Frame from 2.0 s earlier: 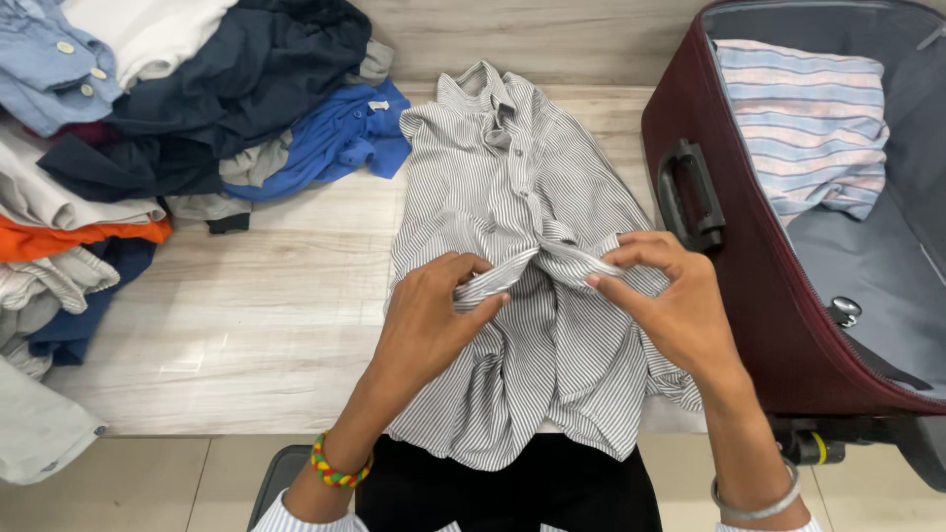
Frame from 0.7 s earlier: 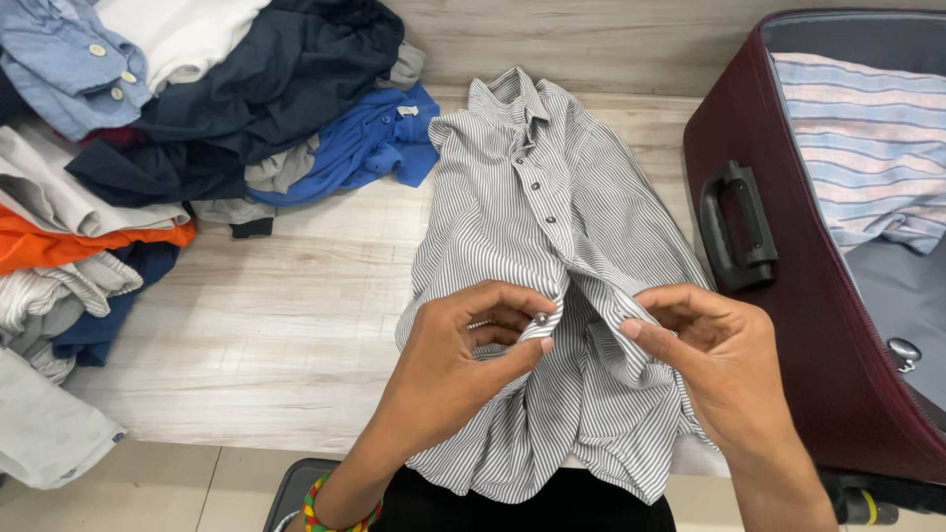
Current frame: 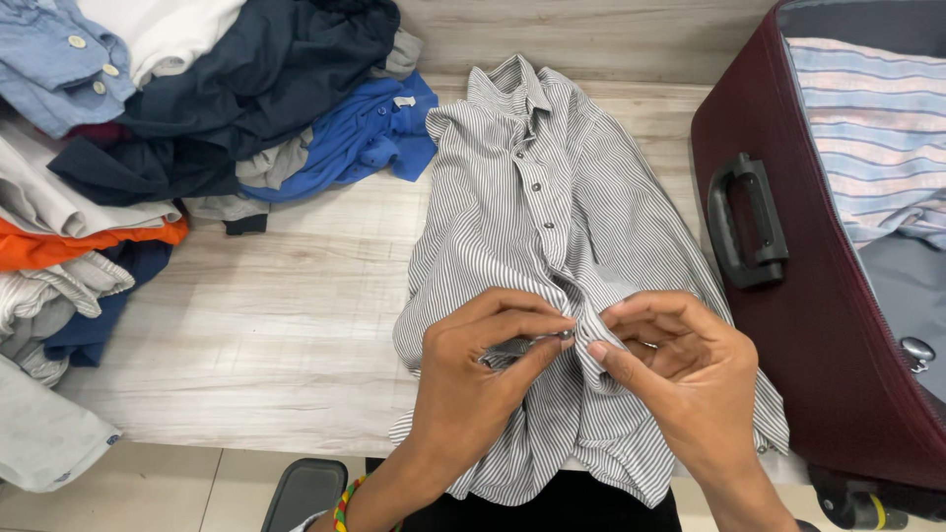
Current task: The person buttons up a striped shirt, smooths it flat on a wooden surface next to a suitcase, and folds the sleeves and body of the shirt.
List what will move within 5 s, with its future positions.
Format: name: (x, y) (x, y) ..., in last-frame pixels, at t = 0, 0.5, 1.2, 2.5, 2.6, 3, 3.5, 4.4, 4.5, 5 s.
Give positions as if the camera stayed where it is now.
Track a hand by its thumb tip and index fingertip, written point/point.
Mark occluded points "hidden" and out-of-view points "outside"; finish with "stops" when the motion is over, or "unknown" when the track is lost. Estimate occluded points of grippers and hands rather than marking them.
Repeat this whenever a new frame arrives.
gray and white striped button-up shirt: (559, 281) (560, 280) (568, 280) (558, 284) (557, 284) (556, 284) (556, 285) (553, 290) (552, 290) (532, 293)
left hand: (560, 344)/(569, 320) (576, 353)/(579, 328) (573, 354)/(576, 317) (556, 348)/(564, 307) (556, 348)/(564, 309) (558, 343)/(540, 289) (549, 344)/(547, 301) (427, 265)/(416, 255) (415, 259)/(415, 248) (396, 250)/(410, 266)
right hand: (601, 347)/(618, 309) (605, 351)/(619, 315) (602, 351)/(610, 325) (567, 353)/(579, 327) (567, 353)/(578, 330) (577, 353)/(584, 335) (561, 362)/(569, 347) (708, 244)/(746, 205) (704, 240)/(744, 199) (593, 173)/(636, 154)

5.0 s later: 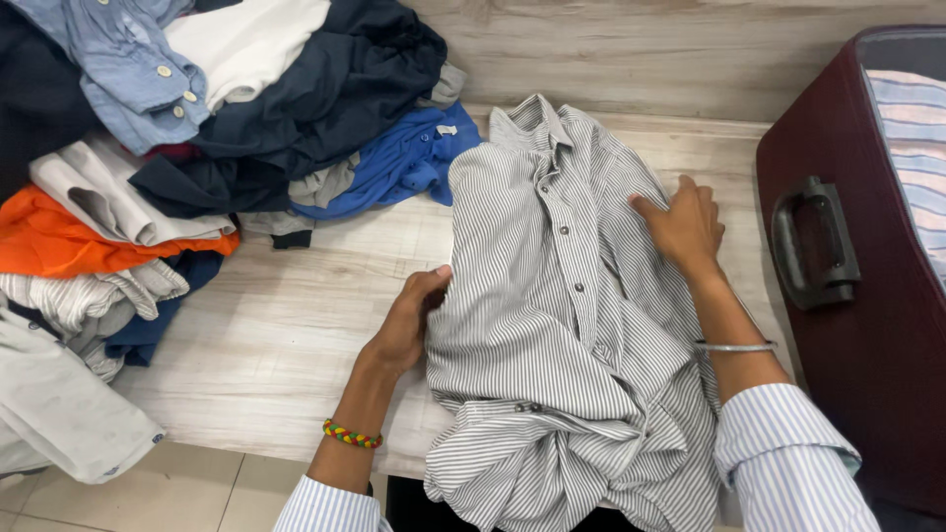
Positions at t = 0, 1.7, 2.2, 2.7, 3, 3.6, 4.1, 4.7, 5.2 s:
gray and white striped button-up shirt: (573, 318) (613, 276) (779, 312) (692, 284) (550, 316) (537, 296) (520, 292) (499, 293) (528, 283)
left hand: (446, 271)/(457, 287) (501, 171)/(476, 122) (208, 249)/(180, 136) outside (465, 131)/(455, 79) (529, 225)/(509, 174) (551, 275)/(545, 216) (544, 285)/(528, 221) (704, 258)/(683, 180)
right hand: (635, 203)/(678, 186) (844, 145)/(848, 122) unknown

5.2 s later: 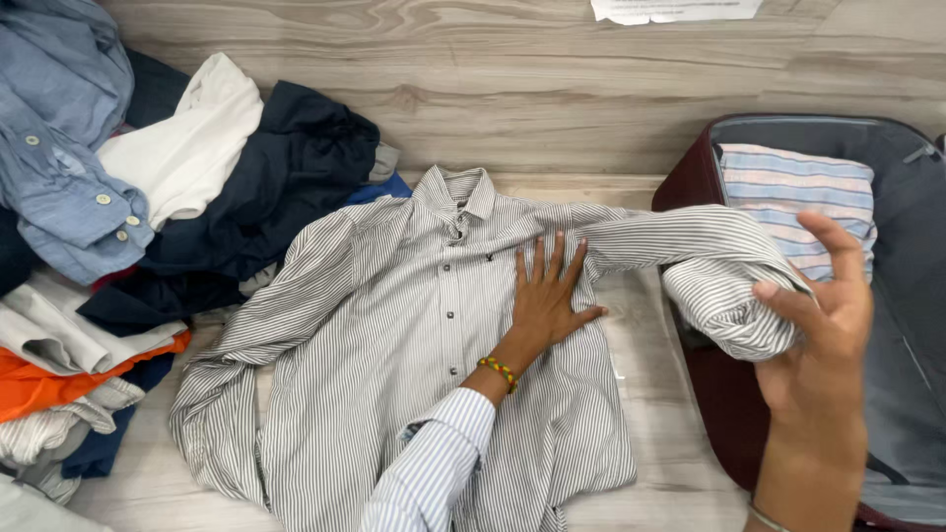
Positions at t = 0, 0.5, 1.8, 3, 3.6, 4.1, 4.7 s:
gray and white striped button-up shirt: (451, 355) (432, 348) (440, 359) stops
left hand: (608, 310)/(584, 240) (469, 245)/(486, 242) (459, 261)/(488, 259) (472, 268)/(458, 279) (477, 269)/(464, 283) (463, 261)/(454, 246) (472, 268)/(468, 251)
right hand: (765, 291)/(793, 228) (493, 263)/(520, 240) (545, 259)/(556, 240) (524, 259)/(527, 252) (528, 256)/(519, 247) (482, 281)/(499, 256) (499, 265)/(497, 260)

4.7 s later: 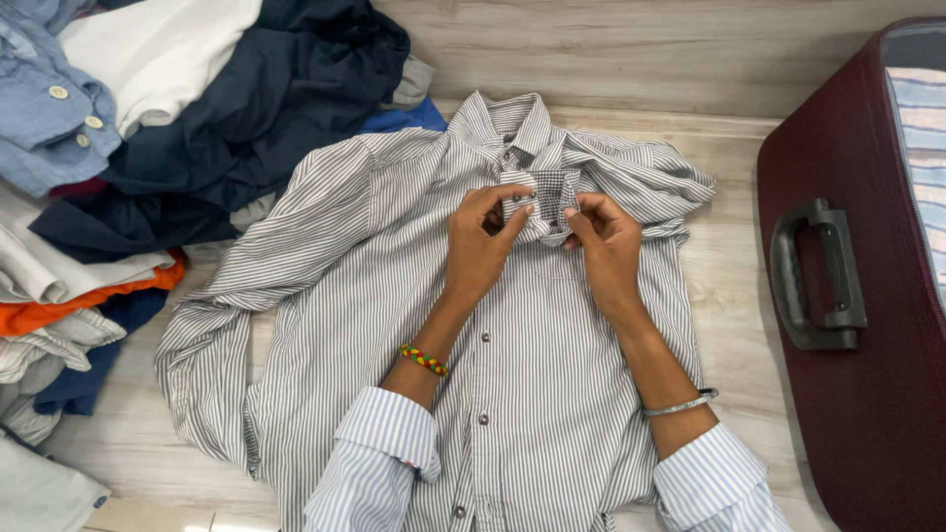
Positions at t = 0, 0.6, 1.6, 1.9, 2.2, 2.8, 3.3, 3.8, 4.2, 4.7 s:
left hand: (533, 212)/(530, 189) (537, 216)/(535, 206) (541, 223)/(541, 210) (540, 222)/(536, 187) (539, 218)/(521, 162) (546, 233)/(526, 162) (538, 234)/(529, 168) (549, 237)/(546, 191) (483, 185)/(493, 182) (537, 218)/(539, 213)
right hand: (568, 210)/(565, 203) (553, 218)/(551, 207) (549, 222)/(551, 212) (545, 225)/(550, 217) (547, 221)/(553, 215) (555, 219)/(551, 218) (551, 224)/(547, 227) (555, 222)/(558, 222) (623, 204)/(624, 220) (714, 165)/(706, 143)

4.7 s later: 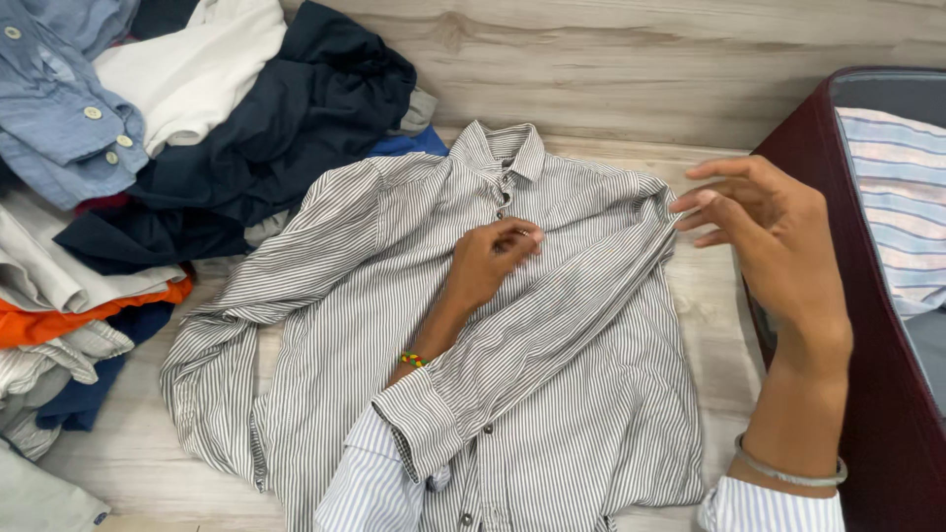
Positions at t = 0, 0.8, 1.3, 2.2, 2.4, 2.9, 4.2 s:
gray and white striped button-up shirt: (482, 340) (486, 338) (481, 317) (473, 321) (470, 318) (479, 320) (481, 310)
left hand: (539, 237)/(540, 234) (555, 258)/(554, 218) (535, 155)/(519, 160) (589, 211)/(585, 202) (585, 229)/(585, 196) (565, 197)/(569, 190) (606, 130)/(591, 106)
right hand: (700, 192)/(692, 173) (723, 200)/(739, 179) (730, 226)/(738, 176) (674, 234)/(656, 187) (691, 262)/(699, 204) (643, 283)/(637, 229) (657, 254)/(654, 250)

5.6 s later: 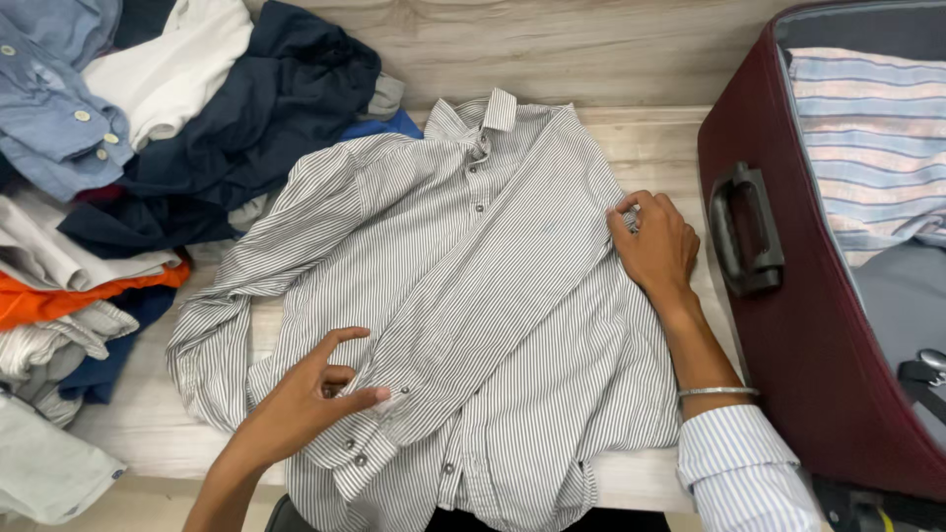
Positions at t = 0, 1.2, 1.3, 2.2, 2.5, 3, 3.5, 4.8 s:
gray and white striped button-up shirt: (458, 303) (452, 312) (455, 312) (443, 336) (462, 318) (474, 310) (472, 317) (470, 319)
left hand: (390, 398)/(364, 340) (360, 390)/(359, 364) (365, 392)/(363, 364) (459, 458)/(506, 383) (599, 516)/(622, 458) (536, 529)/(537, 443) (540, 442)/(541, 430) outside
right hand: (610, 216)/(624, 213) (582, 512)/(592, 498) outside/(634, 522) (686, 445)/(628, 394) (624, 484)/(635, 408) (670, 491)/(698, 418) (710, 403)/(700, 396) (716, 417)/(696, 392)

